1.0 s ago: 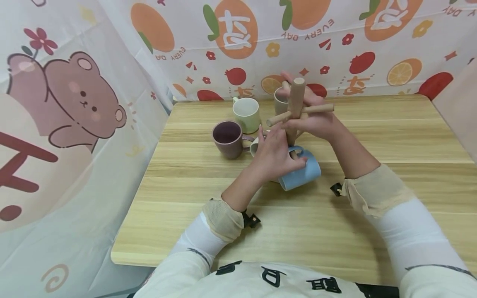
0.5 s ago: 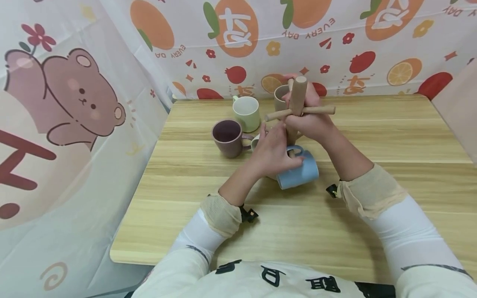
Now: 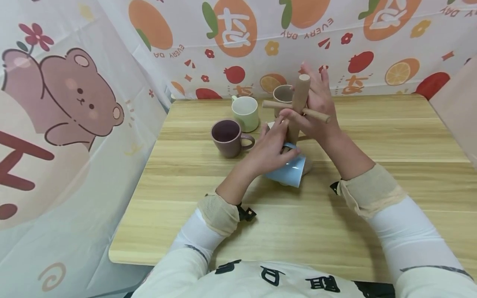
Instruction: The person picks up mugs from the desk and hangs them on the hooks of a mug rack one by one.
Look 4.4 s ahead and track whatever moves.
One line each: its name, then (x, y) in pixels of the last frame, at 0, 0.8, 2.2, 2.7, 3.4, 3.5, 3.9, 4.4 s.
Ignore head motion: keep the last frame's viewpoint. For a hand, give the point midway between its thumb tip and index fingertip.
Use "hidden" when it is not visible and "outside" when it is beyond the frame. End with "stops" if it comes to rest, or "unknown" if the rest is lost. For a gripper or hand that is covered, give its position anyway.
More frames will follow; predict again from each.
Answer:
light blue mug: (288, 169) (284, 167) (277, 161) stops
purple mug: (227, 138) (227, 138) (227, 138) (227, 138) (240, 139) (241, 138) (232, 107) (258, 105)
left hand: (287, 134) (286, 128) (263, 128) (230, 141) (228, 138) (228, 136) (211, 108) (220, 104)

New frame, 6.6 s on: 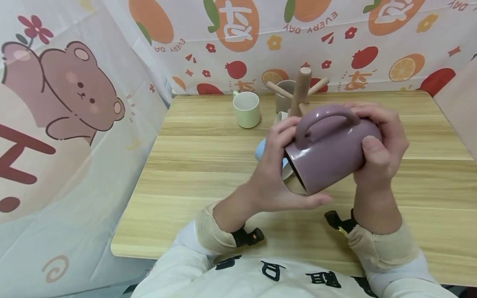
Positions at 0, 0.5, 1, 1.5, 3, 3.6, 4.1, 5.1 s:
purple mug: (330, 152) (352, 164) (347, 162) (338, 163) (323, 153) (323, 153) (323, 153) (318, 154)
left hand: (307, 166) (334, 174) (330, 164) (319, 161) (308, 153) (316, 162) (332, 180) (282, 132)
right hand: (351, 120) (346, 143) (334, 146) (326, 144) (306, 129) (304, 127) stops

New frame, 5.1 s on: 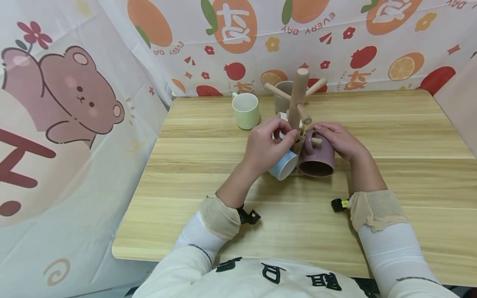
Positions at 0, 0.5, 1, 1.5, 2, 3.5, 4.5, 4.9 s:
purple mug: (317, 155) (315, 155) (313, 156) (313, 159) (312, 166) stops
left hand: (280, 133) (278, 125) (282, 127) (282, 128) (282, 128) (281, 128) (256, 105) (248, 103)
right hand: (300, 128) (298, 128) (296, 129) (296, 130) (296, 126) (283, 106) (284, 97) (288, 93)

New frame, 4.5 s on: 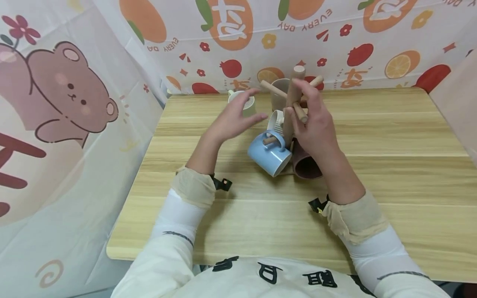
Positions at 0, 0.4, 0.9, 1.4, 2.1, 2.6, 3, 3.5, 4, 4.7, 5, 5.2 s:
pale green ribbed mug: (245, 106) (245, 106) (245, 106) (250, 113) (247, 113) (238, 99) (224, 72) (250, 96) (272, 125) (301, 153) (307, 158) (313, 154)
left hand: (252, 102) (244, 101) (244, 101) (243, 98) (241, 105) (226, 93) (207, 70) (232, 105) (258, 139) (283, 173) (291, 172) (294, 161)
right hand: (280, 94) (284, 90) (284, 91) (284, 91) (284, 91) (283, 91) (283, 91) (284, 94) (288, 108) (318, 129) (314, 133) (312, 131)

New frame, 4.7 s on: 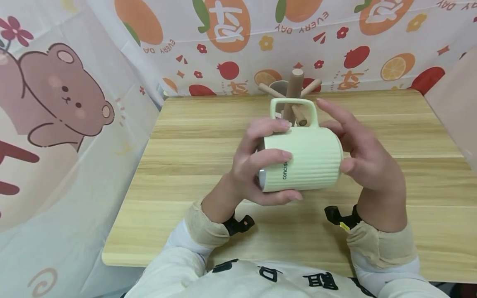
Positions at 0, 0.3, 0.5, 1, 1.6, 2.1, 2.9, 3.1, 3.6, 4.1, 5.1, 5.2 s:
pale green ribbed mug: (302, 158) (308, 163) (311, 159) (309, 154) (305, 149) (301, 141) (303, 143) (303, 142) (302, 141) (302, 144) stops
left hand: (282, 177) (291, 176) (293, 165) (288, 143) (287, 139) (283, 132) (283, 131) (283, 131) (283, 131) (285, 130) (284, 125) (284, 125)
right hand: (318, 132) (313, 136) (311, 134) (311, 137) (303, 134) (299, 126) (302, 125) (301, 124) (300, 122) (301, 126) (296, 125) (296, 125)

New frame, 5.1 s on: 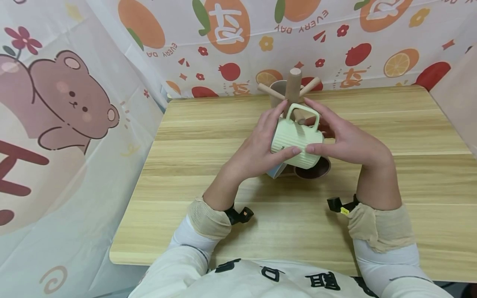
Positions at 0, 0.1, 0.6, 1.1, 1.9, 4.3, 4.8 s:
taupe grey mug: (278, 93) (278, 93) (278, 93) (278, 93) (278, 93) (270, 88) (289, 96)
left hand: (282, 125) (282, 124) (282, 124) (279, 119) (280, 98) (286, 103) (286, 103)
right hand: (295, 124) (295, 124) (302, 117) (301, 118) (301, 113) (265, 95) (276, 111)

